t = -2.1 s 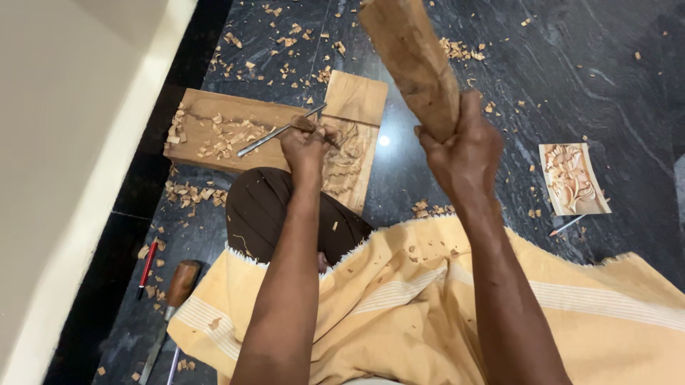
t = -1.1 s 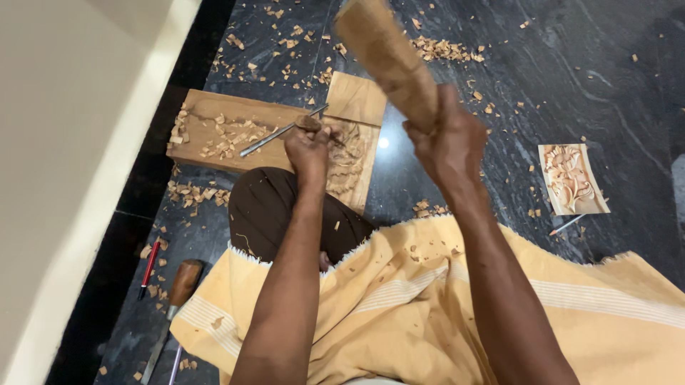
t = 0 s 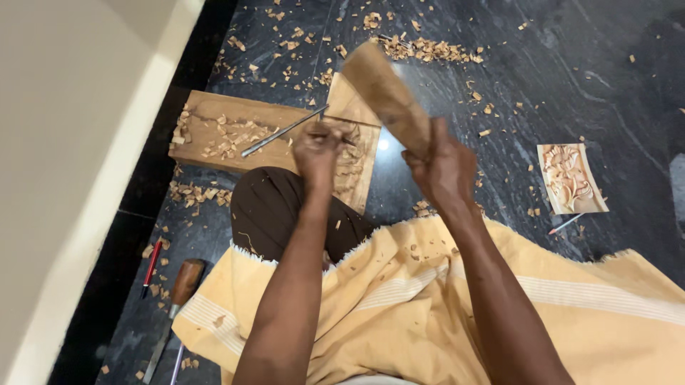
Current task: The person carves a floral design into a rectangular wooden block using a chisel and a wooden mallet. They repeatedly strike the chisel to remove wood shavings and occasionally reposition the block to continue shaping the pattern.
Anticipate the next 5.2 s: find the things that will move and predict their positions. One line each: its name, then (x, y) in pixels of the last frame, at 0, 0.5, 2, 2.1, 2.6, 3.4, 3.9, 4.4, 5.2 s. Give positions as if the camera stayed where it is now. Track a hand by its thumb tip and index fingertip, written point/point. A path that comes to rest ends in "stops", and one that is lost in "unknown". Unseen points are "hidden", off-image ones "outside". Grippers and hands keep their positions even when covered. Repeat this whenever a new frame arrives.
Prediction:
wooden mallet: (390, 101) (451, 68) (427, 73) (377, 91) (406, 119) (382, 137) (480, 96) (402, 133) (389, 137)
wooden-handled carving chisel: (326, 137) (327, 138) (334, 139) (338, 141) (332, 144) (353, 149) (334, 147) (346, 149) (355, 148)
left hand: (338, 135)/(333, 128) (337, 140)/(334, 136) (342, 144)/(341, 141) (345, 145)/(343, 142) (342, 140)/(341, 140) (350, 151)/(354, 146) (342, 148)/(341, 143) (345, 142)/(346, 144) (352, 151)/(354, 145)
right hand: (408, 153)/(429, 133) (429, 131)/(474, 113) (426, 132)/(461, 118) (409, 143)/(425, 128) (415, 167)/(440, 152) (414, 172)/(426, 151) (449, 160)/(493, 149) (418, 178)/(436, 160) (415, 174)/(429, 158)

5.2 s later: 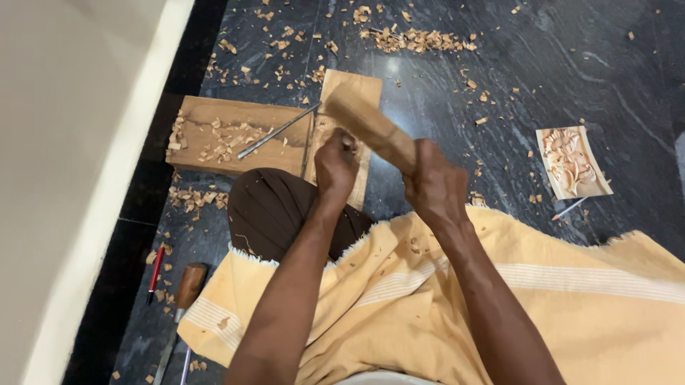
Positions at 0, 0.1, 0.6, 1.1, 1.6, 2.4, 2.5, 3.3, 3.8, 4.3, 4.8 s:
wooden mallet: (374, 130) (401, 118) (432, 96) (423, 107) (437, 150) (467, 167) stops
wooden-handled carving chisel: (347, 144) (330, 142) (348, 139) (334, 141) (295, 119) hidden hidden (185, 306) (200, 180) (320, 211) (315, 179)
yellow cloth with white stripe: (416, 294) (416, 294) (416, 294) (416, 294) (416, 294) (416, 294) (416, 294) (410, 329) (368, 288) (387, 290) (396, 286)
left hand: (344, 147)/(346, 141) (338, 144)/(339, 138) (346, 147)/(351, 139) (339, 145)/(342, 137) (301, 115)/(298, 103) (245, 344)/(240, 331) (239, 343)/(233, 333) (219, 332)/(206, 313) (198, 176)/(196, 178) (306, 222)/(306, 217) (300, 190)/(306, 183)
right hand: (407, 168)/(419, 151) (414, 166)/(436, 150) (432, 158)/(460, 141) (420, 164)/(450, 149) (436, 189)/(460, 170) (420, 161)/(427, 129) (425, 142)/(434, 110) (467, 266)/(462, 246) (454, 247)/(447, 232) (394, 239)/(385, 233) (378, 134)/(385, 101)

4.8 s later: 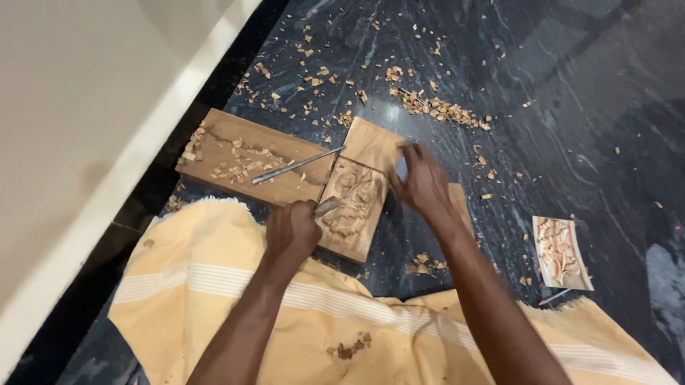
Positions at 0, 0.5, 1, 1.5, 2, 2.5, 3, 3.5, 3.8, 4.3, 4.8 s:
wooden-handled carving chisel: (323, 209) (324, 206) (335, 176) (314, 167) (275, 177) (337, 241) (392, 298) (394, 296) (394, 294) (400, 315) (409, 349)
wooden block with floral carving: (359, 188) (379, 211) (418, 208) (409, 223) (405, 230) (495, 214) (453, 195) (458, 158) (457, 150) (417, 212) (438, 198)
yellow cloth with white stripe: (369, 332) (369, 332) (369, 332) (369, 332) (369, 332) (396, 315) (400, 331) (404, 321) (395, 314) (396, 335) (396, 343)
left hand: (307, 216)/(313, 210) (309, 218)/(312, 211) (328, 189)/(327, 183) (314, 173)/(322, 160) (289, 185)/(292, 174) (368, 211)/(381, 206) (373, 290)/(388, 294) (375, 290)/(391, 293) (377, 290)/(390, 291) (376, 311)/(383, 313) (397, 336)/(390, 334)
right hand: (389, 178)/(401, 150) (401, 197)/(442, 181) (440, 210)/(470, 214) (431, 260)/(477, 216) (422, 280)/(439, 212) (533, 221)/(488, 204) (464, 229)/(476, 201) (447, 160)/(458, 141) (419, 177)/(452, 135) (405, 243)/(404, 189) (432, 192)/(434, 177)

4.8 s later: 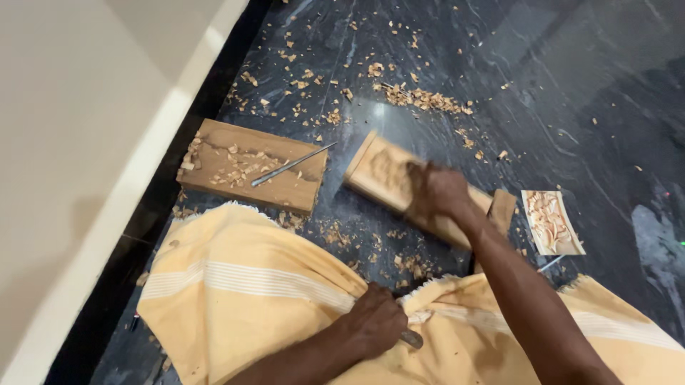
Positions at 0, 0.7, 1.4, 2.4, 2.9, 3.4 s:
wooden-handled carving chisel: (408, 337) (410, 331) (413, 308) (455, 306) (467, 264) (485, 256)
wooden block with floral carving: (417, 192) (381, 227) (389, 217) (386, 226) stops
yellow cloth with white stripe: (396, 334) (396, 333) (412, 333) (429, 351) (401, 340) (401, 340)
left hand: (395, 327)/(388, 326) (398, 322)/(391, 322) (389, 304)/(397, 299) (451, 321)/(456, 314) (479, 276)/(479, 260) (493, 280)/(499, 252)
right hand: (413, 188)/(413, 174) (381, 255)/(369, 213) (397, 226)/(410, 185) (527, 328)/(522, 325) (503, 261)/(511, 255) (483, 265)/(504, 258)

